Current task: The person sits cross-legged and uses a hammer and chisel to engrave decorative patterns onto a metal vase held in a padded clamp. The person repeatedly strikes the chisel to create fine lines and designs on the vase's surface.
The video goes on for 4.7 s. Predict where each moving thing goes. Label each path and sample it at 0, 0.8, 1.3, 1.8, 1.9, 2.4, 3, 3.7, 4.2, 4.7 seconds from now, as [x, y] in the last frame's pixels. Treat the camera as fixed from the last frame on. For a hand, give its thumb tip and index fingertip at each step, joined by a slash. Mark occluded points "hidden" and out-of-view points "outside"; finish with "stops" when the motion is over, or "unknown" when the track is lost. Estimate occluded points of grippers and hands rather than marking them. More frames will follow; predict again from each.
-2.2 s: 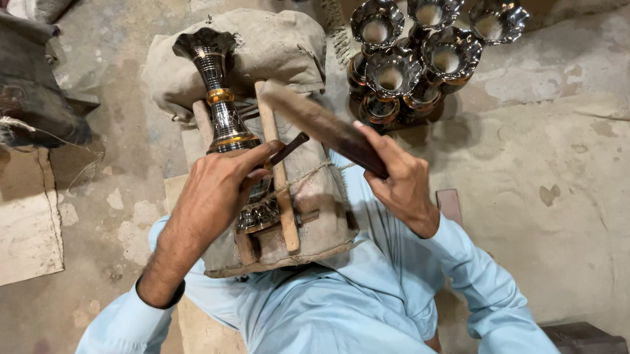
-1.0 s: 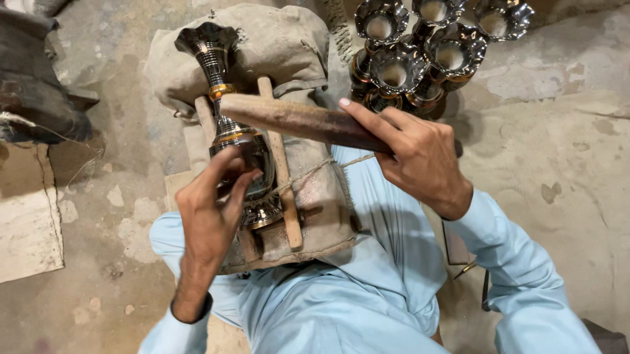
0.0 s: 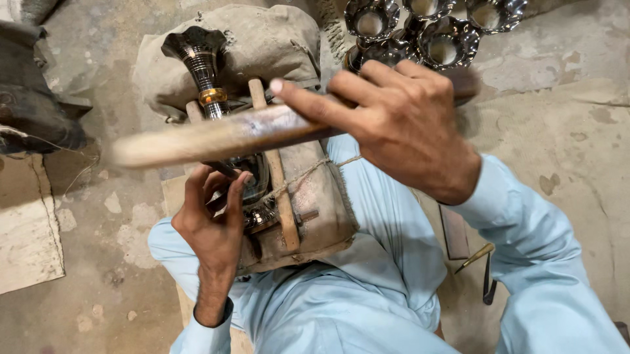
flat wooden mallet stick: [290, 124] [314, 109] [370, 128] [349, 140] [336, 126] [234, 98] [189, 114] [240, 98] [324, 141] [380, 147]
dark metal chisel: [225, 170] [253, 154] [279, 157] [244, 163] [218, 162] [212, 170] [214, 165] [235, 164] [278, 154] [292, 162]
left hand: [244, 177]/[211, 161] [255, 175]/[243, 145] [270, 178]/[277, 145] [248, 176]/[240, 141] [238, 177]/[212, 152] [237, 176]/[201, 163] [238, 173]/[204, 159] [247, 176]/[223, 155] [266, 178]/[277, 143] [262, 182]/[285, 152]
right hand: [338, 98]/[282, 80] [370, 127]/[351, 88] [365, 157]/[366, 133] [373, 169]/[366, 133] [365, 164]/[357, 123] [313, 102]/[270, 67] [252, 95]/[198, 66] [320, 105]/[283, 73] [364, 161]/[337, 125] [369, 170]/[371, 145]

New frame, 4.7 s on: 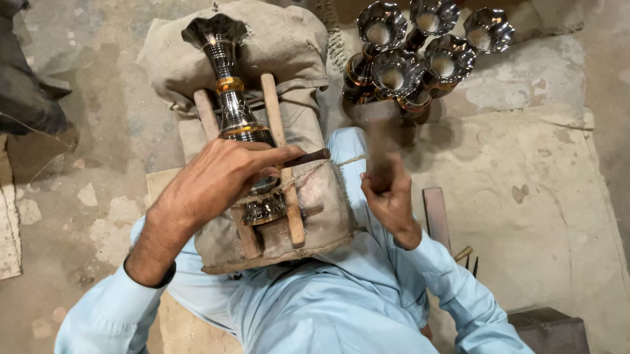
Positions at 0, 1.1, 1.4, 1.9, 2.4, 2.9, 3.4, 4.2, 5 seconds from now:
flat wooden mallet stick: [380, 155] [300, 87] [245, 92] [200, 150] [281, 98] [341, 139] [357, 147] [368, 94] [294, 94]
dark metal chisel: [300, 159] [255, 145] [237, 154] [232, 174] [242, 141] [297, 145] [306, 150] [273, 135] [244, 142]
left hand: [268, 177]/[294, 149] [256, 168]/[244, 136] [253, 167]/[229, 151] [251, 175]/[215, 174] [261, 160]/[243, 136] [274, 167]/[297, 134] [272, 162]/[297, 138] [268, 160]/[266, 124] [260, 159]/[234, 133]
right hand: [366, 176]/[372, 153] [352, 106]/[320, 56] [311, 103]/[271, 58] [272, 122]/[214, 95] [354, 112]/[322, 72] [368, 165]/[364, 132] [366, 171]/[376, 144] [374, 129]/[378, 94] [323, 89]/[285, 55]

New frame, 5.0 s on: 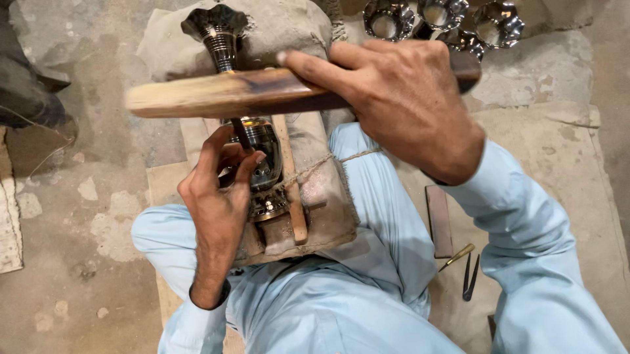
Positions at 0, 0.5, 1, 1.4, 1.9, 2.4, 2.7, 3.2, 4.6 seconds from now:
flat wooden mallet stick: [295, 89] [302, 98] [262, 66] [309, 92] [306, 92] [317, 98] [326, 95] [328, 114] [390, 96]
dark metal chisel: [242, 138] [247, 140] [233, 147] [243, 144] [248, 139] [263, 135] [282, 130] [290, 146] [238, 63]
left hand: [258, 155]/[232, 128] [258, 157]/[236, 130] [257, 156]/[222, 134] [260, 155]/[226, 134] [262, 155]/[232, 128] [265, 157]/[254, 124] [274, 158]/[271, 122] [274, 167]/[276, 136] [256, 93]/[236, 56]
right hand: [325, 84]/[288, 49] [346, 99]/[313, 66] [337, 84]/[306, 47] [344, 73]/[299, 50] [354, 84]/[317, 56] [367, 103]/[343, 68] [371, 111]/[353, 82] [371, 129]/[358, 97] [358, 152]/[366, 141]

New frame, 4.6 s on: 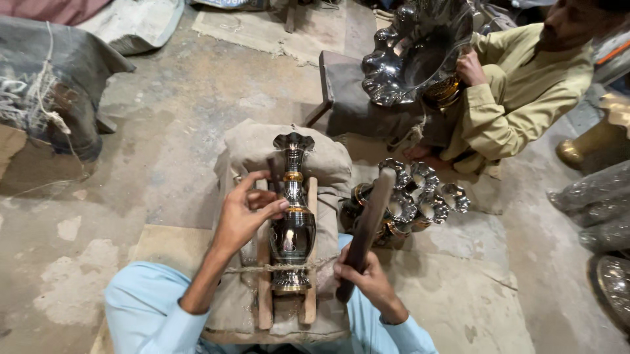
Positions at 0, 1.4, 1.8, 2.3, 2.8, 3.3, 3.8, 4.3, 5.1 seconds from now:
flat wooden mallet stick: [366, 232] [377, 150] [378, 173] [399, 185] [391, 217] [395, 197] [385, 176] [367, 136] [299, 124]
dark metal chisel: [276, 180] [306, 184] [309, 192] [313, 198] [311, 193] [314, 201] [300, 187] [296, 188] [263, 199]
left hand: [283, 204]/[273, 174] [306, 207]/[306, 174] [309, 212]/[313, 178] [308, 219]/[321, 187] [302, 214]/[311, 183] [303, 221]/[316, 190] [296, 211]/[299, 179] [297, 213]/[292, 182] [282, 215]/[263, 197]
right hand: [337, 267]/[342, 260] [398, 197]/[378, 148] [401, 209]/[391, 162] [405, 229]/[401, 184] [409, 247]/[392, 203] [420, 221]/[407, 178] [411, 199]/[389, 154] [398, 171]/[367, 130] [325, 135]/[292, 118]

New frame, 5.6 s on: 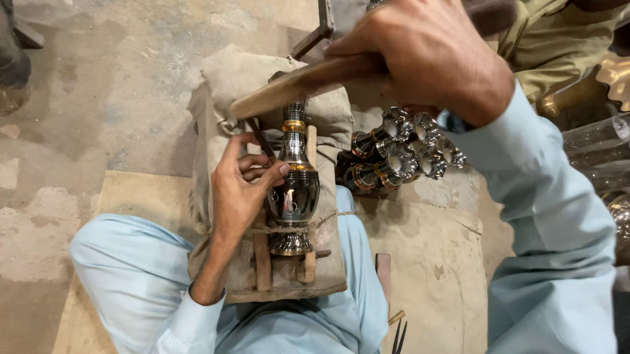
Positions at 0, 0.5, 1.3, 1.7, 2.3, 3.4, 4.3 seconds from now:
flat wooden mallet stick: [354, 67] [380, 64] [358, 65] [359, 85] [357, 67] [399, 113] [424, 195]
dark metal chisel: [264, 144] [280, 142] [273, 146] [265, 145] [264, 147] [315, 147] [338, 174]
left hand: [285, 165]/[263, 139] [290, 169]/[275, 134] [288, 170]/[269, 139] [285, 170]/[262, 141] [285, 170]/[258, 140] [310, 175]/[311, 137] [313, 189]/[338, 160]
right hand: [361, 84]/[333, 34] [405, 94]/[379, 37] [391, 97]/[360, 52] [365, 96]/[341, 53] [383, 89]/[366, 50] [416, 164]/[407, 117] [398, 210]/[406, 179]

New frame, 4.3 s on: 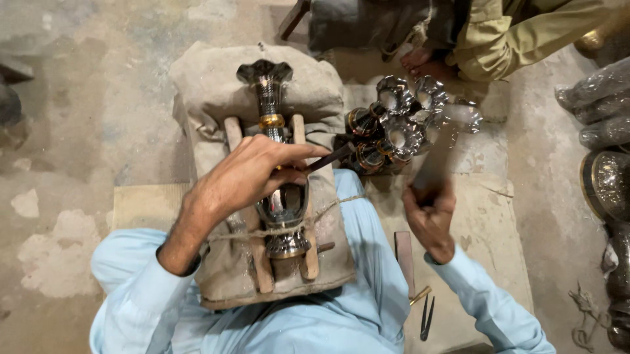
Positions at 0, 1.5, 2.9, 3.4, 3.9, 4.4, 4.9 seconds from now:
flat wooden mallet stick: [435, 167] [376, 82] [276, 63] [362, 106] [354, 63] [364, 96] [370, 114]
dark metal chisel: [327, 160] [282, 142] [240, 153] [259, 142] [267, 143] [277, 142] [287, 145]
left hand: [302, 179]/[325, 145] [285, 172]/[277, 128] [265, 173]/[237, 148] [273, 170]/[255, 133] [276, 172]/[260, 136] [280, 172]/[267, 134] [284, 176]/[281, 136]
right hand: [408, 187]/[412, 152] [410, 128]/[386, 71] [340, 71]/[282, 42] [386, 118]/[347, 80] [389, 103]/[347, 52] [401, 129]/[369, 74] [403, 139]/[379, 87]

